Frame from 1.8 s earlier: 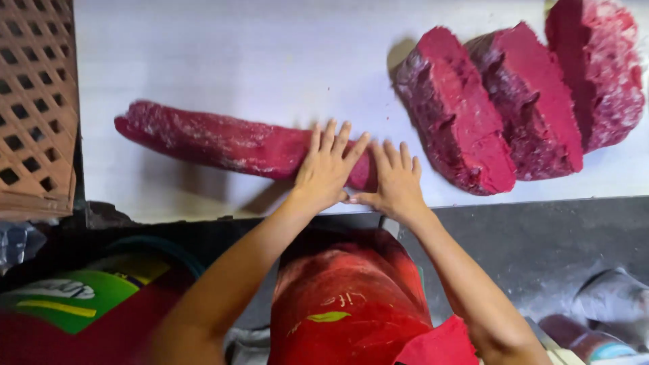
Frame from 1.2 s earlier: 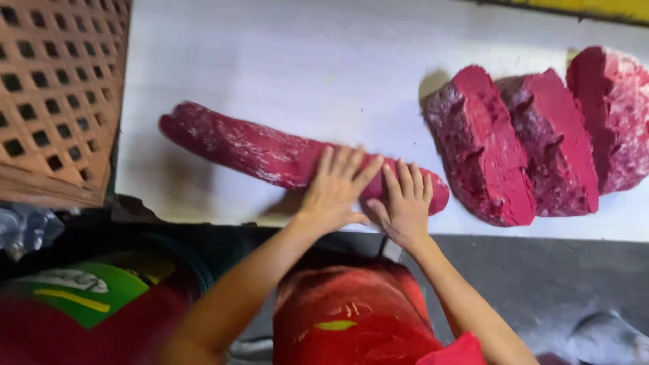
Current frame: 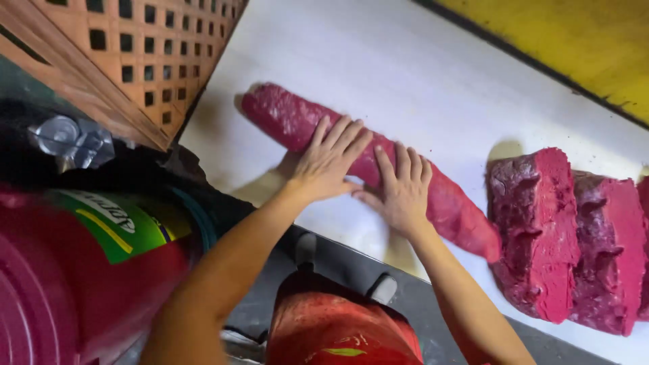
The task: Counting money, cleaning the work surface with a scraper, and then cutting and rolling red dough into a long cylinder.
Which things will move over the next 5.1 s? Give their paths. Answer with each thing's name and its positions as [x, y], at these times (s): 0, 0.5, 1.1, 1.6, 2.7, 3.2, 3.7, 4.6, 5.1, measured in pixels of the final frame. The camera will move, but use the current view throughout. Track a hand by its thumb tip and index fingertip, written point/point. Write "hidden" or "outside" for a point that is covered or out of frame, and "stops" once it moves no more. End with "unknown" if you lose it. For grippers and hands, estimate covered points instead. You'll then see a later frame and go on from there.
long red dough roll: [373, 160] [388, 118] [369, 115] [371, 121] [343, 172] [347, 160] [341, 195] [351, 186] [347, 177]
left hand: [359, 177]/[368, 124] [362, 59]/[345, 75] [331, 13]/[323, 30] [296, 31]/[299, 18] [304, 150]/[306, 130] [425, 194]/[410, 186] [395, 283]/[414, 229] [443, 284]/[475, 247] [430, 260]/[441, 209]
right hand: [362, 186]/[379, 139] [337, 112]/[360, 80] [302, 74]/[334, 41] [282, 68]/[298, 32] [343, 237]/[366, 205] [416, 208]/[423, 194] [398, 294]/[448, 255] [446, 284]/[468, 248] [429, 259]/[460, 221]

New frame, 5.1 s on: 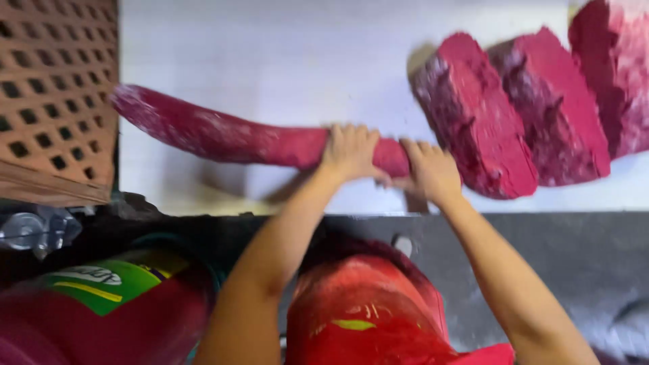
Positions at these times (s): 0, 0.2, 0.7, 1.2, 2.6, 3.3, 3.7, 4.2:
long red dough roll: [279, 145] [284, 145] [273, 138] [292, 111] [278, 89] [279, 86] [265, 72] [281, 58]
left hand: [386, 185]/[375, 133] [339, 194]/[342, 133] [310, 184]/[303, 114] [323, 151]/[310, 94] [183, 71]/[173, 47] [144, 26]/[143, 19] [151, 30]/[145, 8] [318, 66]/[315, 45]
right hand: [391, 185]/[403, 136] [373, 204]/[396, 156] [363, 195]/[381, 145] [380, 184]/[391, 133] [208, 117]/[209, 64] [169, 76]/[150, 27] [243, 118]/[250, 77] [329, 137]/[353, 89]

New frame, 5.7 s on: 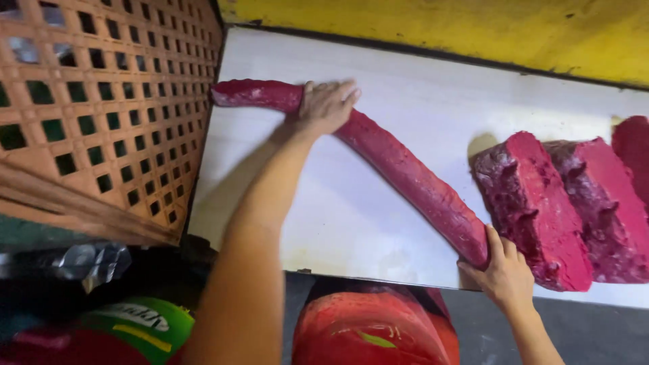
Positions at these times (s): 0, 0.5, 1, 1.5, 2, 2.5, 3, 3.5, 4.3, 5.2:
long red dough roll: [373, 144] [368, 136] [405, 160] [400, 172] [352, 161] [332, 172] [264, 81] [294, 144] stops
thick red dough piece: [532, 210] [532, 210] [532, 210] [532, 210] [532, 210] [532, 210] [532, 210] [539, 203] [520, 213] [434, 221]
left hand: [356, 97]/[346, 92] [304, 118]/[278, 110] [349, 216]/[359, 166] [369, 317]/[327, 272] [313, 171]/[272, 160] [312, 150]/[283, 133] [273, 72]/[238, 49] [437, 121]/[423, 88] [562, 167]/[536, 162] [404, 217]/[404, 209]
right hand: [462, 268]/[491, 227] [463, 260]/[485, 213] [467, 264]/[485, 217] [392, 269]/[388, 265] [401, 118]/[403, 104] [356, 132]/[353, 126] [337, 171]/[336, 158] [579, 222]/[590, 212] [537, 212]/[554, 196] [492, 236]/[486, 199]

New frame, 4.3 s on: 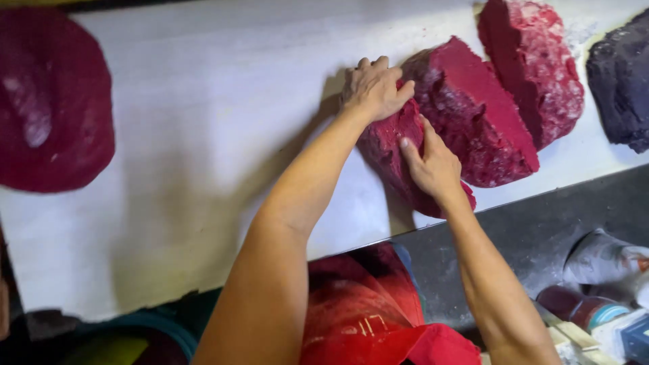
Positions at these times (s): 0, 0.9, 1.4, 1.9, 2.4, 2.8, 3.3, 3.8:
thick red dough piece: [406, 142] [315, 181] [295, 136] [284, 109] [300, 148] [308, 176] [268, 128] [288, 184]
left hand: [416, 84]/[396, 84] [246, 203]/[246, 193] [283, 134]/[263, 118] [251, 85]/[242, 94] [259, 156]/[239, 149] [260, 227]/[234, 203] [214, 142]/[210, 141] [233, 212]/[222, 205]
right hand: [402, 143]/[418, 119] [364, 183]/[340, 149] [296, 155]/[287, 124] [264, 107]/[262, 78] [286, 198]/[259, 145] [292, 243]/[263, 201] [226, 186]/[227, 131] [286, 215]/[286, 178]

